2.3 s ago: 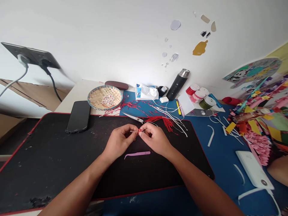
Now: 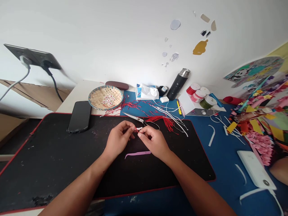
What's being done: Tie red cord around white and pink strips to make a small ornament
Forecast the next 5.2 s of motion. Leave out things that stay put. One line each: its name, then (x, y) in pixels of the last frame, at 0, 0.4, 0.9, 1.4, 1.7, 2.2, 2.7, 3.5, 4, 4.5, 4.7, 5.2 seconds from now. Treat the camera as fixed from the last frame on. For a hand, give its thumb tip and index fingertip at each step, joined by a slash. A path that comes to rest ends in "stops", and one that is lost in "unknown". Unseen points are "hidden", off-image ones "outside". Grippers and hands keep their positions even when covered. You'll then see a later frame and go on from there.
small white strip bundle with red cord: (137, 129) (134, 131) (132, 133) (134, 135) (137, 129) (137, 128) (138, 129) stops
left hand: (136, 126)/(135, 129) (132, 123)/(131, 125) (131, 122)/(129, 125) (134, 125)/(132, 127) (133, 122)/(133, 122) (139, 128)/(137, 130) (141, 129)/(138, 130) (141, 130)/(139, 130) stops
right hand: (139, 134)/(140, 136) (137, 140)/(138, 142) (135, 147)/(135, 149) (135, 130)/(137, 136) (140, 124)/(142, 131) (142, 125)/(143, 131) (141, 128)/(140, 131) (142, 129)/(140, 133) (142, 129)/(141, 134) (141, 130)/(140, 134) (141, 130)/(140, 134) (140, 132)/(140, 132)

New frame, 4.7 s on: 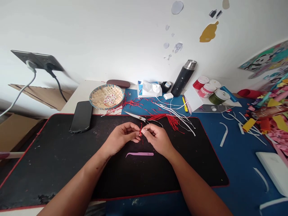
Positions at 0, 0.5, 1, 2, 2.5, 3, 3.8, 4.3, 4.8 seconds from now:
left hand: (142, 133)/(140, 131) (143, 131)/(140, 129) (143, 130)/(140, 129) (142, 130)/(139, 124) (142, 127)/(142, 126) (143, 131)/(143, 131) (142, 130)/(139, 128) (143, 130)/(140, 125) (144, 130)/(141, 131)

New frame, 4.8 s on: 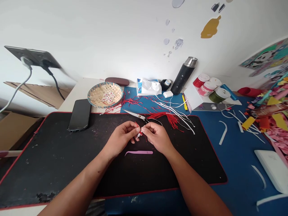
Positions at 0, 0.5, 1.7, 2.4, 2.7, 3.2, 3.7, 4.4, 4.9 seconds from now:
small white strip bundle with red cord: (140, 133) (139, 129) (133, 126) (138, 132) (137, 132) (137, 130) (138, 130) stops
left hand: (143, 128)/(140, 130) (141, 126)/(137, 129) (132, 120)/(129, 122) (138, 124)/(136, 128) (137, 126)/(136, 129) (137, 123)/(137, 124) (141, 129)/(138, 130) (141, 131)/(140, 128) (142, 132)/(140, 131)
right hand: (141, 128)/(143, 132) (141, 127)/(141, 130) (139, 134)/(137, 140) (142, 128)/(141, 132) stops

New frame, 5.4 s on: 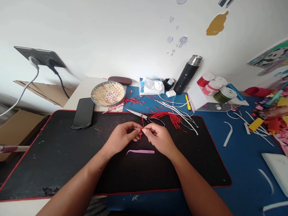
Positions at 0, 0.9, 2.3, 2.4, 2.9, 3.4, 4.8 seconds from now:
left hand: (143, 129)/(143, 130) (144, 133)/(143, 134) (144, 131)/(143, 133) (144, 131)/(142, 134) (143, 136)/(140, 136) (143, 131)/(141, 130) (143, 127)/(142, 128)

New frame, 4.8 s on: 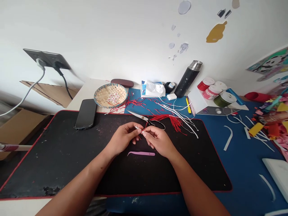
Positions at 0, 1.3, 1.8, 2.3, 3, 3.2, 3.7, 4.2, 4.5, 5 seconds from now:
small white strip bundle with red cord: (141, 131) (141, 132) (143, 133) (143, 131) (139, 133) (140, 134) (142, 132) (147, 128) (146, 128) (141, 128)
left hand: (144, 129)/(143, 129) (142, 128)/(140, 124) (144, 128)/(141, 137) (145, 131)/(145, 133) (142, 126)/(145, 126) (143, 128)/(145, 122) (147, 135)/(146, 128) (146, 132)/(144, 136) (147, 134)/(144, 138) (144, 127)/(142, 132)
right hand: (142, 132)/(142, 135) (147, 127)/(149, 133) (149, 126)/(150, 132) (147, 126)/(148, 132) (155, 121)/(152, 124) (149, 125)/(147, 128) (146, 128)/(146, 132) (150, 124)/(150, 126) (149, 124)/(148, 127) (143, 131)/(143, 133)

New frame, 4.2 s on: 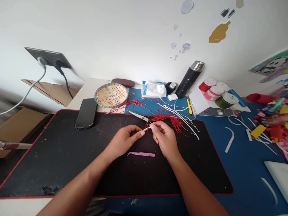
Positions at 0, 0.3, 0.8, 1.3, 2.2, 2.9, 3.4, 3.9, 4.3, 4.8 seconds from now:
small white strip bundle with red cord: (148, 128) (146, 129) (141, 128) (140, 129) (140, 133) (142, 132) stops
left hand: (147, 133)/(145, 136) (147, 134)/(144, 139) (145, 128)/(142, 132) (142, 125)/(138, 132) (145, 128)/(139, 135) (143, 128)/(138, 136) (142, 127)/(142, 129) (143, 130)/(141, 139) (143, 130)/(141, 132) (145, 131)/(143, 134)
right hand: (151, 124)/(150, 126) (149, 125)/(149, 128) (143, 131)/(143, 134) (149, 127)/(146, 129) (144, 133)/(143, 140) (145, 131)/(144, 137) (147, 129)/(147, 137) (146, 130)/(145, 137) (144, 131)/(143, 137) (142, 133)/(144, 137)

